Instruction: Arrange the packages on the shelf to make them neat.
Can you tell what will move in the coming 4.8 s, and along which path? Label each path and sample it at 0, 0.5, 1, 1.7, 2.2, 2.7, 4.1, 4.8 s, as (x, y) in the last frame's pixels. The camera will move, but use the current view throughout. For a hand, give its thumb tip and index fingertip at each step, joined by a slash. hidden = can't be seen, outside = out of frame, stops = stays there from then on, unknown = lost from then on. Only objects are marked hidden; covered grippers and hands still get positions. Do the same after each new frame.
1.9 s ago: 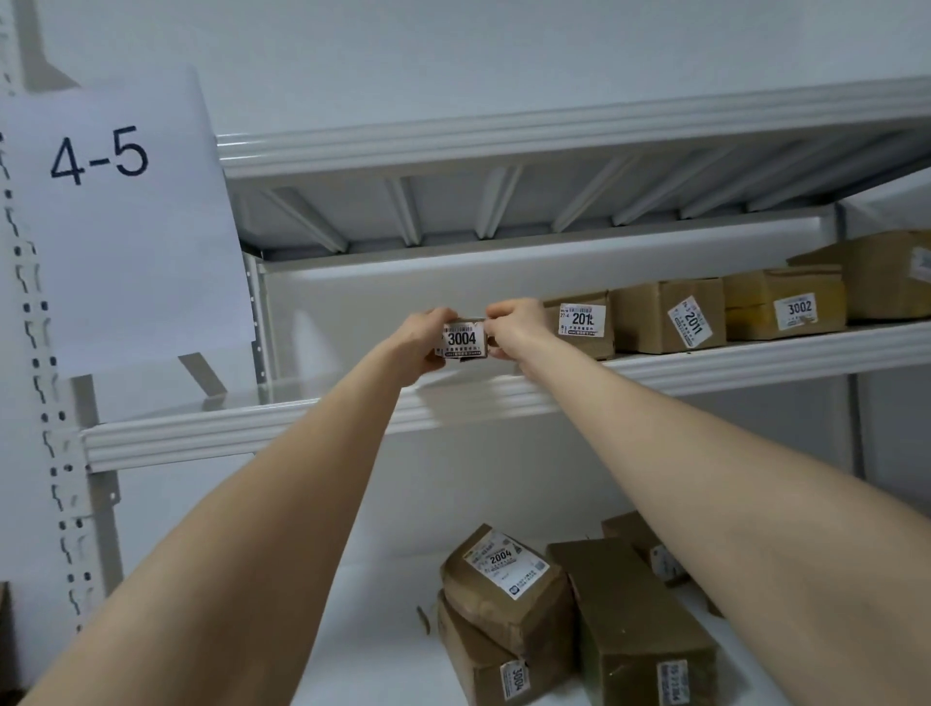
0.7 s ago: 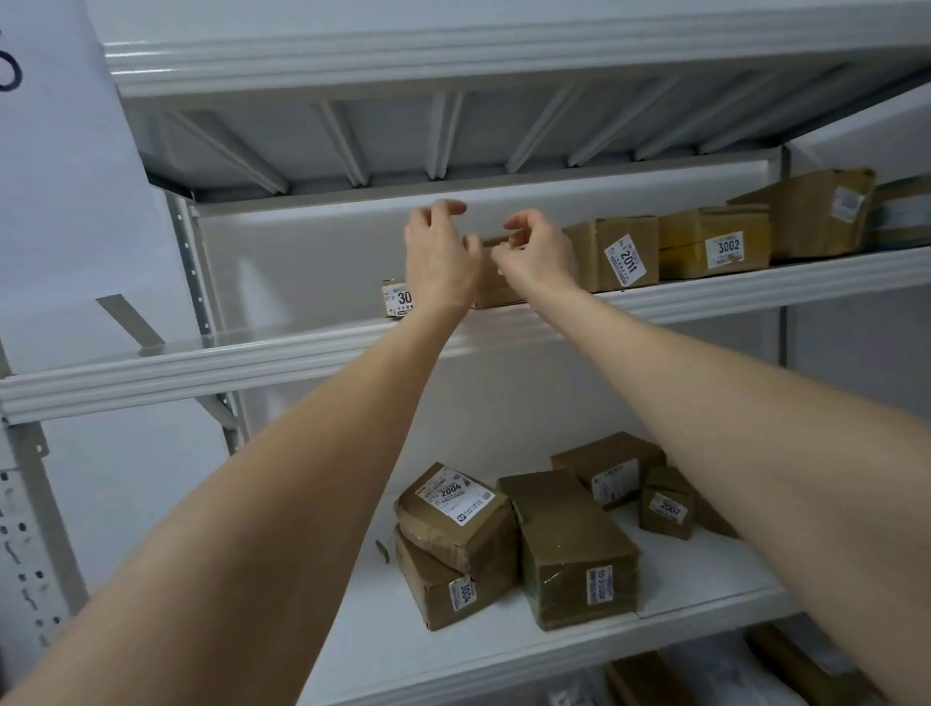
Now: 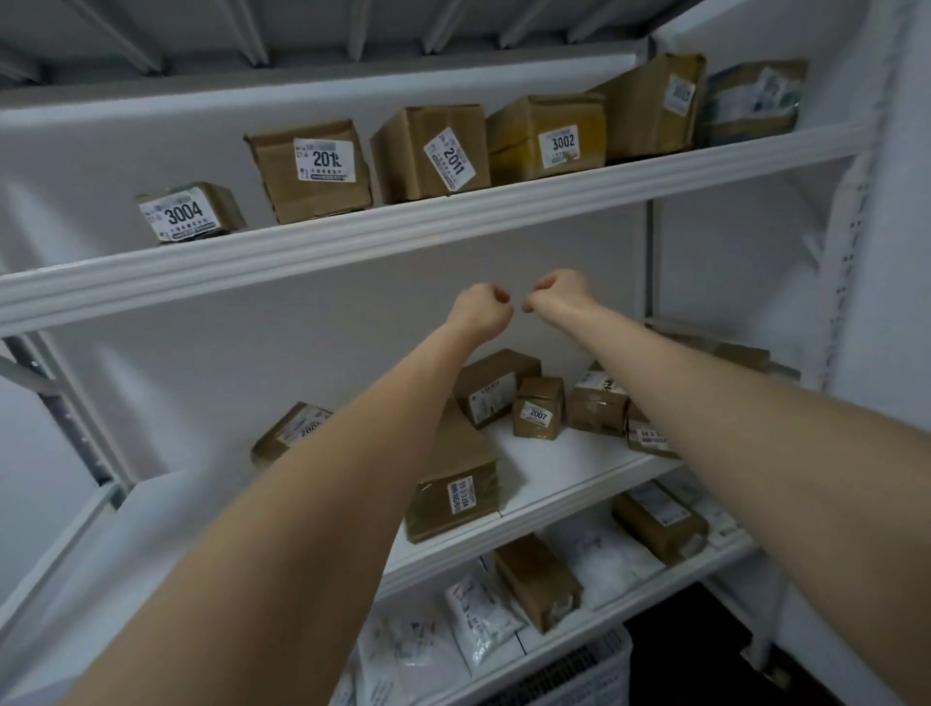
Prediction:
cardboard box labeled 2007: (538, 408) (538, 408) (538, 408) (538, 410) (539, 383) (527, 364) (165, 158) (67, 217)
left hand: (506, 307)/(504, 296) (547, 380)/(542, 390) (533, 383)/(527, 389) (530, 375)/(525, 389) (538, 358)/(532, 365) (535, 338)/(525, 364) (57, 98)/(117, 176) outside/(10, 198)
right hand: (516, 304)/(527, 288) (581, 376)/(593, 371) (556, 394)/(569, 394) (543, 381)/(548, 398) (542, 358)/(537, 376) (528, 345)/(529, 359) (124, 80)/(164, 131) outside/(8, 163)

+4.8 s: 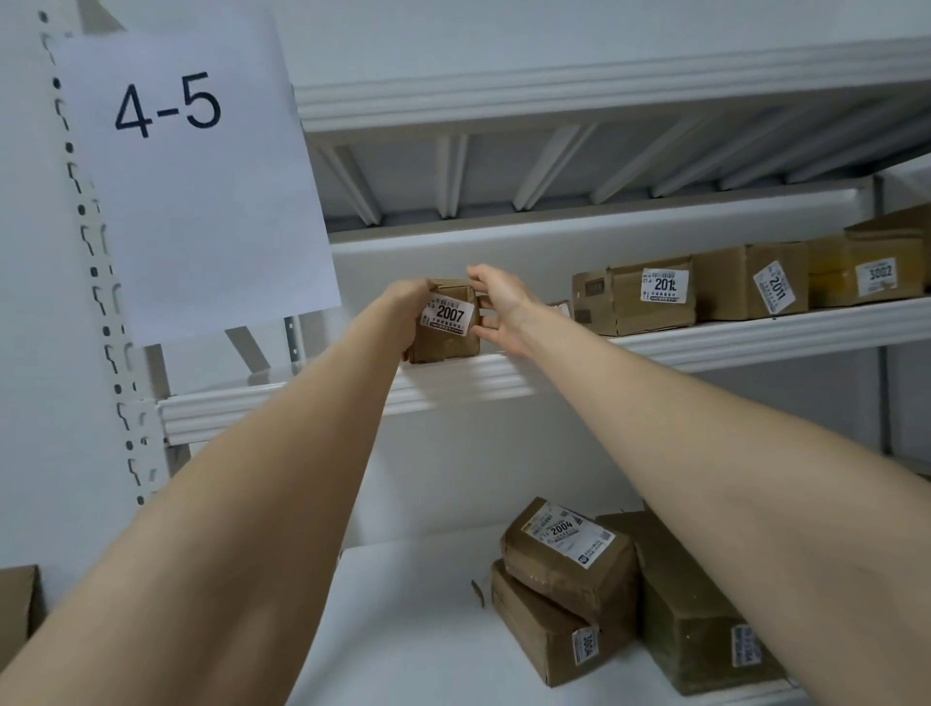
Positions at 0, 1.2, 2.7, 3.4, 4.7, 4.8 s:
cardboard box labeled 2007: (445, 320) (424, 324) stops
cardboard box labeled 2004: (569, 555) (569, 555) (542, 521) (466, 601) (512, 638) (512, 638)
larger cardboard box labeled 3004: (560, 635) (560, 635) (560, 635) (560, 635) (564, 609) (563, 607)
left hand: (431, 287)/(444, 307) (673, 372)/(696, 411) (528, 499)/(506, 516) (434, 586)/(432, 598) (546, 582)/(522, 592) (546, 573)/(528, 586)
right hand: (466, 275)/(458, 284) (699, 386)/(692, 390) (564, 523)/(572, 522) (484, 598)/(476, 590) (613, 577)/(628, 575) (600, 580)/(609, 590)

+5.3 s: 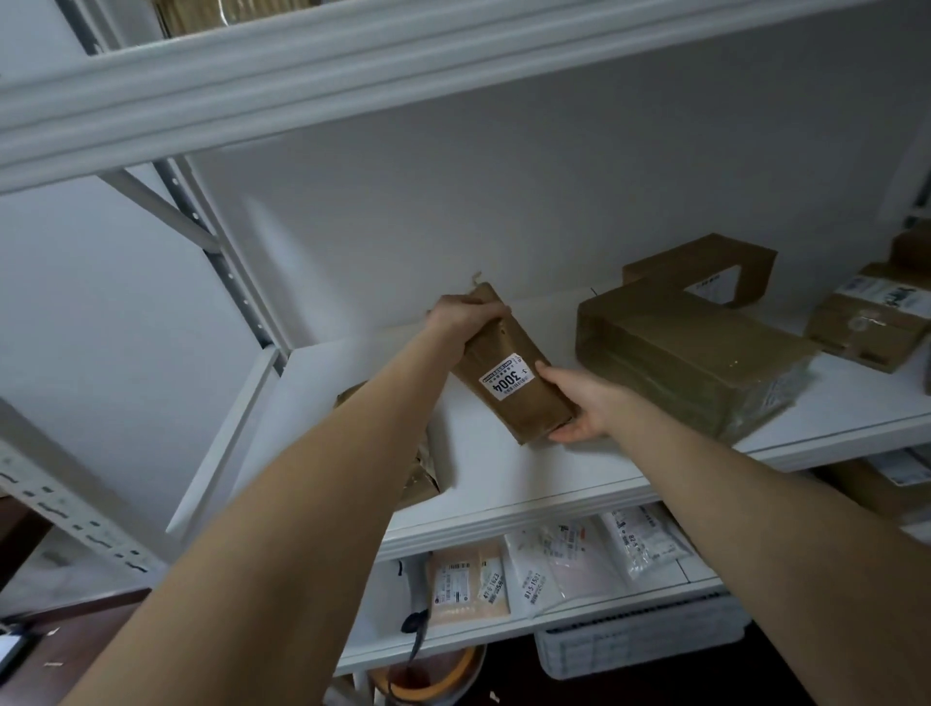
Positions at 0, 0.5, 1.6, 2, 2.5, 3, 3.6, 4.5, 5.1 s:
larger cardboard box labeled 3004: (509, 367) (524, 337) (499, 405) (493, 410) (489, 382) stops
large taped box labeled 55-3-3304: (695, 361) (695, 361) (695, 361) (695, 361) (695, 361) (695, 361) (703, 358) (709, 303) (659, 369)
left hand: (521, 309)/(497, 309) (454, 315)/(462, 332) (483, 379)/(476, 385) (491, 325)/(470, 331) (612, 274)/(596, 256) (683, 309)/(670, 296) (699, 334)/(661, 350) (663, 293)/(670, 319) (641, 292)/(632, 351)
right hand: (533, 366)/(536, 393) (565, 291)/(569, 316) (465, 372)/(497, 355) (485, 347)/(535, 317) (624, 289)/(661, 264) (790, 289)/(803, 264) (743, 332)/(756, 342) (751, 210)/(743, 219) (658, 349)/(666, 303)

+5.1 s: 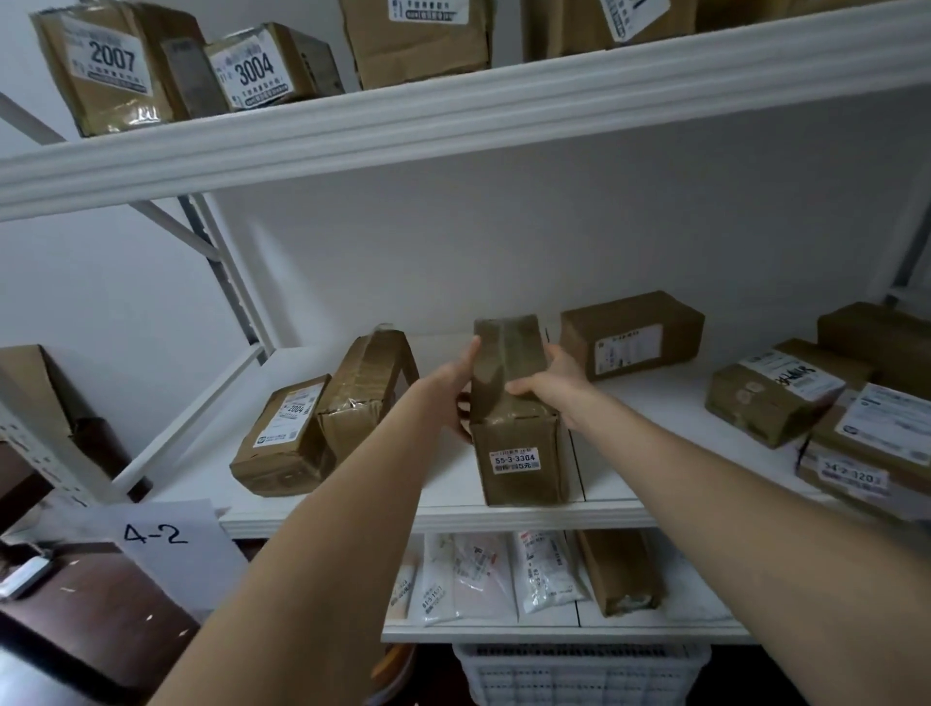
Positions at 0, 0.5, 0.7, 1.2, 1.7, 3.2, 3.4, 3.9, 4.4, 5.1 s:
large taped box labeled 55-3-3304: (515, 409) (496, 411) (495, 412) (499, 395) stops
small box with handwriting on its label: (783, 390) (783, 390) (783, 390) (783, 390) (783, 390) (622, 422) (618, 421) (629, 424) stops
cardboard box labeled 54-2-3203: (877, 445) (877, 445) (877, 445) (877, 445) (877, 445) (877, 445) (877, 445) (877, 445) (887, 455) (769, 356)
left hand: (491, 339)/(493, 389) (483, 394)/(476, 398) (481, 395)/(473, 398) (558, 344)/(541, 313) (667, 388)/(649, 371) (616, 419)/(592, 411) (615, 424)/(588, 409) (768, 354)/(749, 360) (889, 416)/(856, 420) (757, 347)/(748, 353)
right hand: (494, 391)/(535, 351) (493, 386)/(507, 381) (487, 385)/(503, 382) (569, 370)/(613, 343) (684, 403)/(711, 383) (633, 405)/(634, 398) (634, 405)/(633, 398) (781, 347)/(788, 339) outside (830, 343)/(846, 368)

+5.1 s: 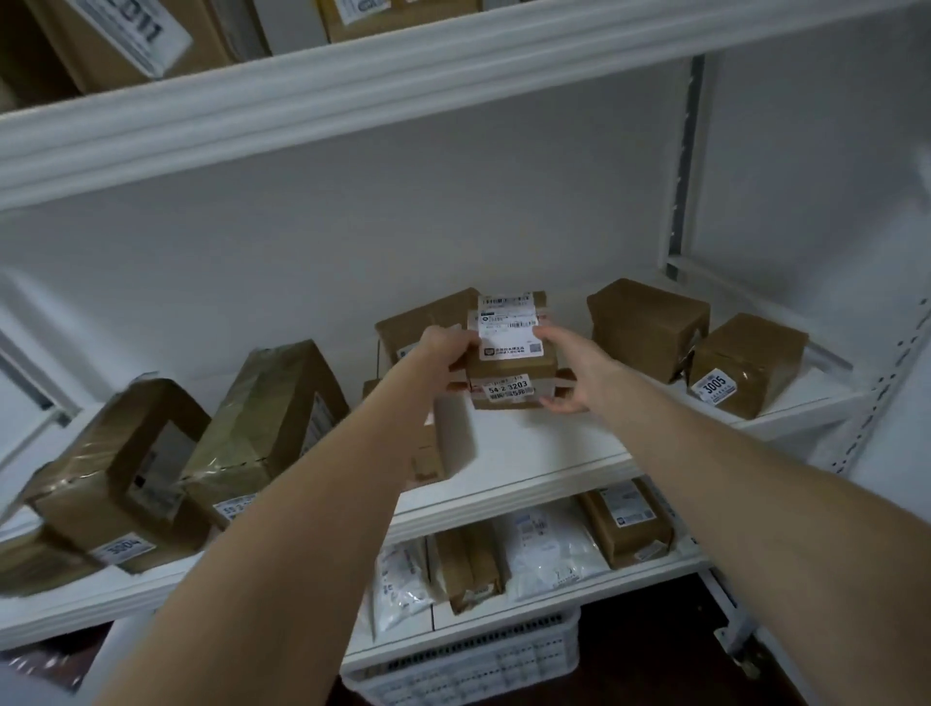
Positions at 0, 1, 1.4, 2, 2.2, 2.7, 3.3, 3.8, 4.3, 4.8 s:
cardboard box labeled 54-2-3203: (509, 349) (411, 342) (461, 348) (486, 412) stops
cardboard box with label ending in 76: (425, 326) (425, 326) (425, 326) (425, 326) (425, 326) (425, 326) (444, 328) (447, 311) (524, 250) (570, 266)
left hand: (485, 346)/(482, 352) (368, 311)/(362, 323) (426, 336)/(425, 346) (458, 394)/(451, 395) (457, 400)/(447, 401) (433, 360)/(430, 363) (414, 321)/(409, 333) (418, 304)/(410, 313) (458, 229)/(449, 242) (493, 262)/(493, 288)
right hand: (530, 336)/(541, 357) (422, 312)/(434, 333) (473, 340)/(474, 348) (498, 393)/(493, 395) (490, 392)/(492, 396) (491, 360)/(495, 354) (469, 299)/(489, 307) (477, 289)/(489, 301) (577, 229)/(580, 252) (663, 231)/(640, 268)

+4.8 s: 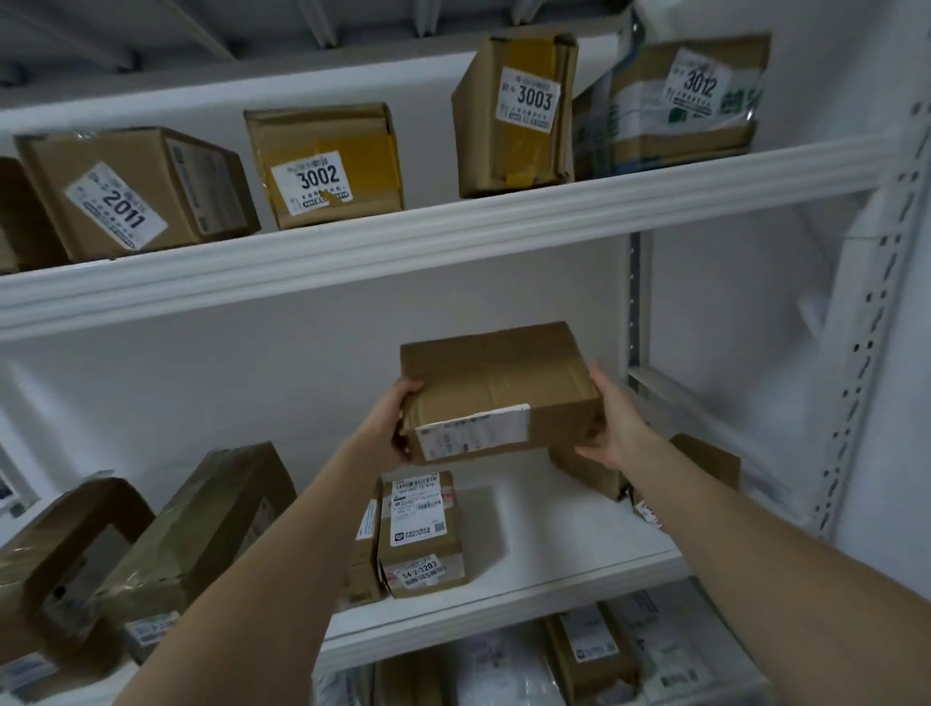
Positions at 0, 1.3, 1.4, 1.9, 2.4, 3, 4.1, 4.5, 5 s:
cardboard box with label ending in 76: (499, 392) (475, 374) (481, 371) (481, 376) (495, 368) (505, 377) (509, 496) (507, 499) (505, 472)
left hand: (430, 385)/(433, 406) (412, 384)/(415, 391) (425, 361)/(410, 375) (480, 345)/(481, 382) (462, 374)/(490, 377) (468, 385)/(494, 393) (524, 484)/(512, 495) (517, 447)/(496, 439) (611, 435)/(601, 435)
right hand: (581, 365)/(570, 392) (510, 369)/(555, 334) (497, 380)/(548, 309) (504, 417)/(463, 336) (552, 323)/(576, 349) (544, 336)/(529, 372) (530, 486)/(517, 475) (518, 456)/(541, 443) (655, 444)/(671, 425)

